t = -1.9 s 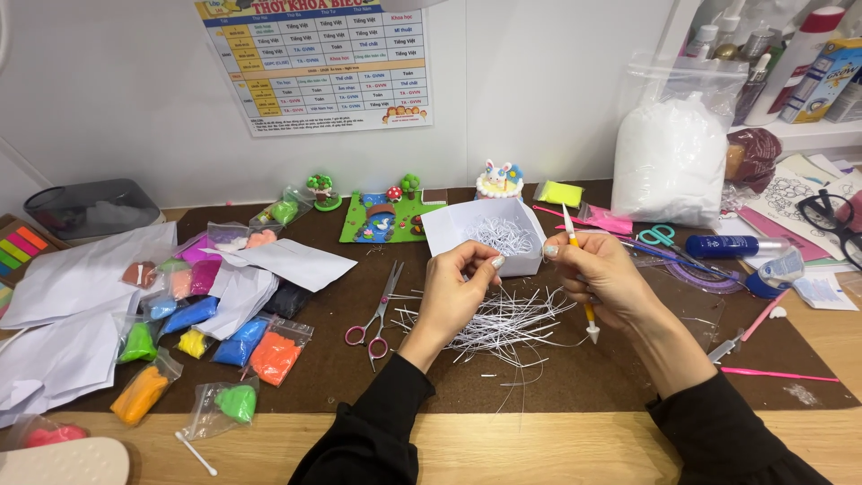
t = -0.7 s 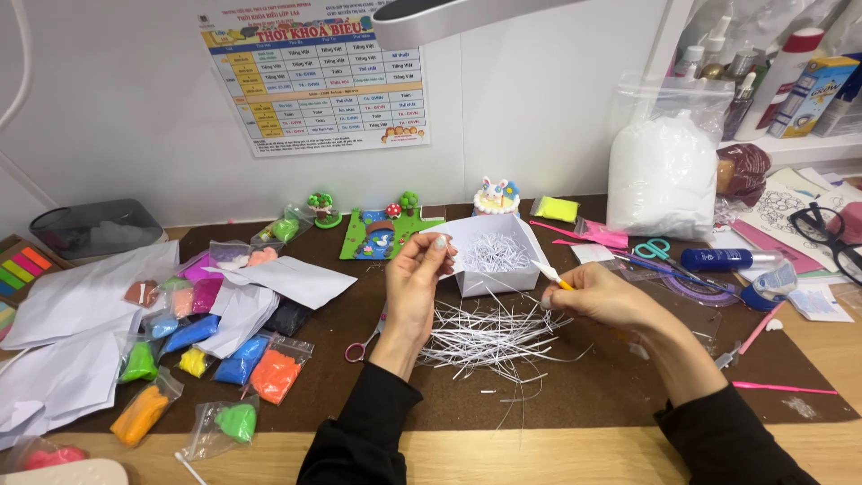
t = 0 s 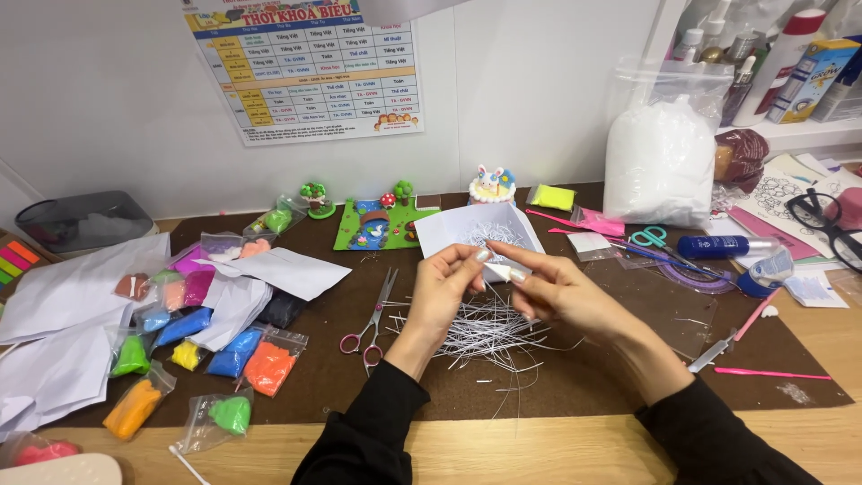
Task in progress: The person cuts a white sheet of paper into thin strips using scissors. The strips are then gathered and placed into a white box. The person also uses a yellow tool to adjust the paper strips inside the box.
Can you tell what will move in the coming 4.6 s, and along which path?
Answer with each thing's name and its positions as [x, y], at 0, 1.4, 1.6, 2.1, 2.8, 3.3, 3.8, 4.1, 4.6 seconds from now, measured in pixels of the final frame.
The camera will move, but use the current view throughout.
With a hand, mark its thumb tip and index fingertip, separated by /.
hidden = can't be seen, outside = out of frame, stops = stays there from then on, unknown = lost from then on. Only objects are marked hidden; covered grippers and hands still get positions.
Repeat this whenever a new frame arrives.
yellow craft tool with white tips: [528, 280] [575, 286] [538, 309] [540, 307] [567, 264] [532, 276] [535, 275] [539, 277] [569, 245]
thin white paper strip: [490, 264] [487, 282] [484, 276] [492, 277] [485, 282] [494, 273] [493, 259] [499, 265] [495, 289]
left hand: [485, 254]/[490, 255] [471, 256]/[479, 253] [475, 252]/[485, 249] [482, 266]/[488, 266] [463, 264]/[468, 264] [491, 272]/[490, 276] [491, 266]/[491, 260] [498, 268]/[502, 266] [486, 272]/[495, 280]
right hand: [514, 276]/[489, 243] [552, 254]/[532, 217] [513, 284]/[487, 249] [513, 272]/[493, 241] [551, 251]/[531, 210] [525, 271]/[502, 248] [527, 270]/[503, 252] [527, 273]/[498, 251] [564, 234]/[543, 202]

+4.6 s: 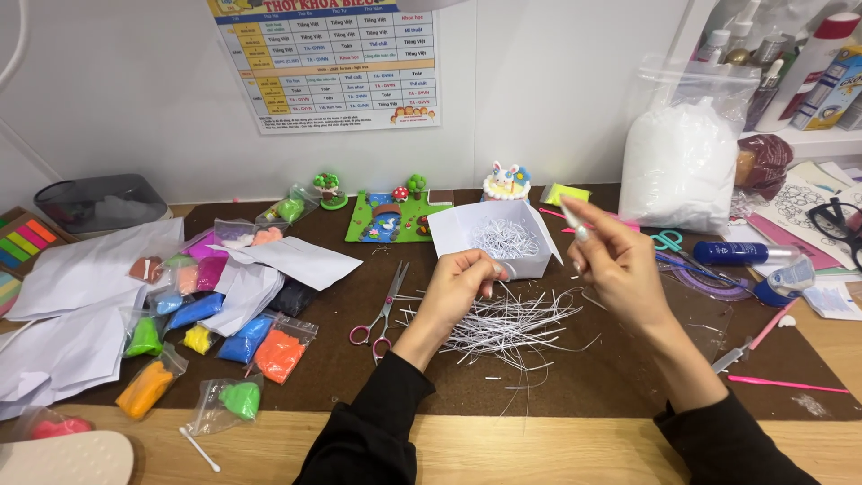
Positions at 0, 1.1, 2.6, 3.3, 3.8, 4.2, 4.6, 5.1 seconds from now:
yellow craft tool with white tips: [587, 245] [592, 284] [598, 235] [594, 238] [587, 251] [600, 319] [581, 285] [602, 249]
thin white paper strip: [509, 287] [495, 277] [513, 263] hidden hidden hidden hidden hidden
thin white paper strip: hidden hidden hidden hidden hidden hidden [532, 287] [534, 244]
left hand: [501, 269]/[509, 277] [478, 247]/[490, 248] [508, 254]/[514, 265] [471, 222]/[493, 225] [471, 295]/[459, 298] [454, 280]/[447, 284] [528, 295]/[533, 264] [498, 278]/[507, 279]
right hand: [582, 234]/[562, 200] [567, 261]/[539, 229] [590, 226]/[579, 192] [590, 231]/[576, 201] [579, 246]/[560, 219] [589, 315]/[550, 279] [572, 283]/[539, 268] [590, 237]/[571, 207]

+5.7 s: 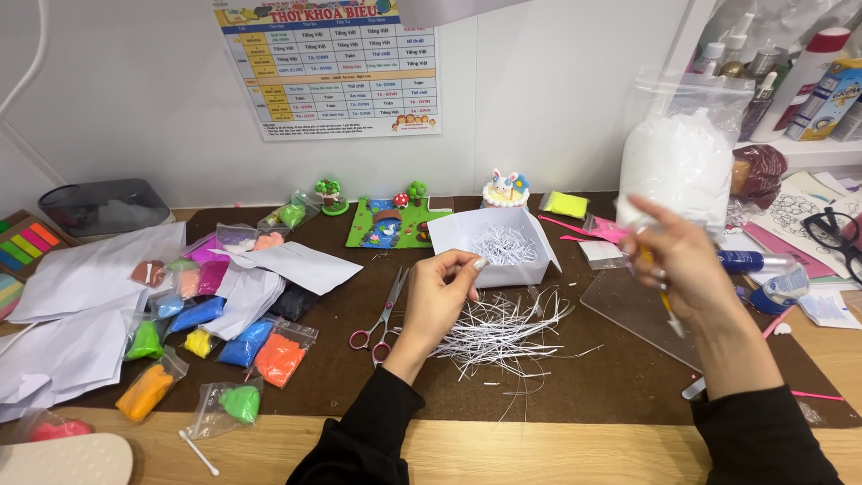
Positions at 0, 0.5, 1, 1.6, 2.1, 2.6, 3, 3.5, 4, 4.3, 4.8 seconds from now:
yellow craft tool with white tips: [656, 276] [545, 288] [546, 283] [594, 281] [536, 293] [609, 241] [575, 278] [583, 254] [566, 302] [534, 298] [579, 253]
thin white paper strip: [490, 279] [518, 271] [527, 272] [531, 242] [522, 303] [491, 285] [491, 276] [525, 255] [496, 282] [506, 287] [521, 257]
left hand: [481, 261]/[488, 269] [488, 275]/[492, 276] [494, 289]/[499, 290] [458, 248]/[459, 241] [496, 281]/[503, 278] [479, 282]/[489, 282] [478, 268]/[487, 270] [485, 284]/[491, 290] [480, 273]/[490, 278] [485, 277]/[491, 284] [484, 286]/[488, 294]
right hand: [638, 230]/[635, 199] [535, 287]/[517, 247] [532, 276]/[513, 251] [578, 250]/[561, 219] [523, 287]/[498, 263] [613, 237]/[599, 203] [564, 272]/[544, 224] [580, 253]/[560, 224] [546, 281]/[522, 245] [518, 289]/[495, 264] [575, 252]/[558, 224]

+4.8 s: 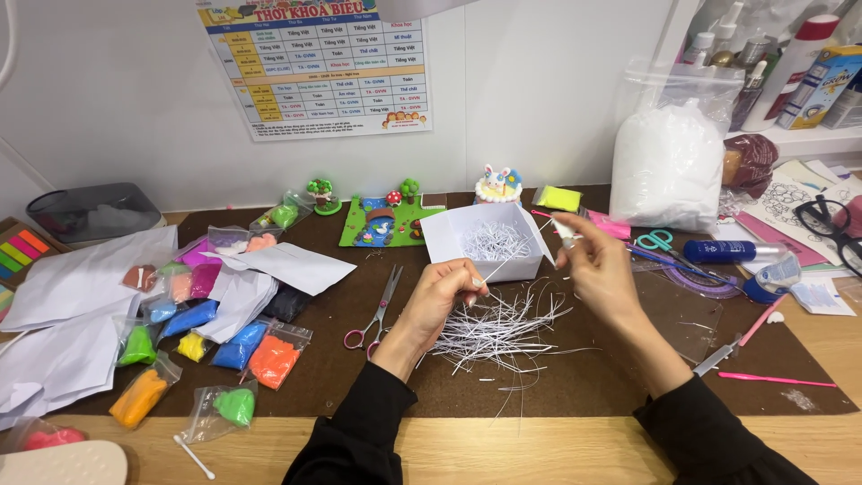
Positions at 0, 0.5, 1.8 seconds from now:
yellow craft tool with white tips: [574, 245] [584, 244] [536, 285]
thin white paper strip: [516, 251] [493, 266] [489, 266]
left hand: [479, 281]/[483, 288] [468, 273]/[475, 278] [471, 261]/[495, 271]
right hand: [569, 244]/[552, 216] [580, 238]/[564, 209] [525, 281]/[499, 262]

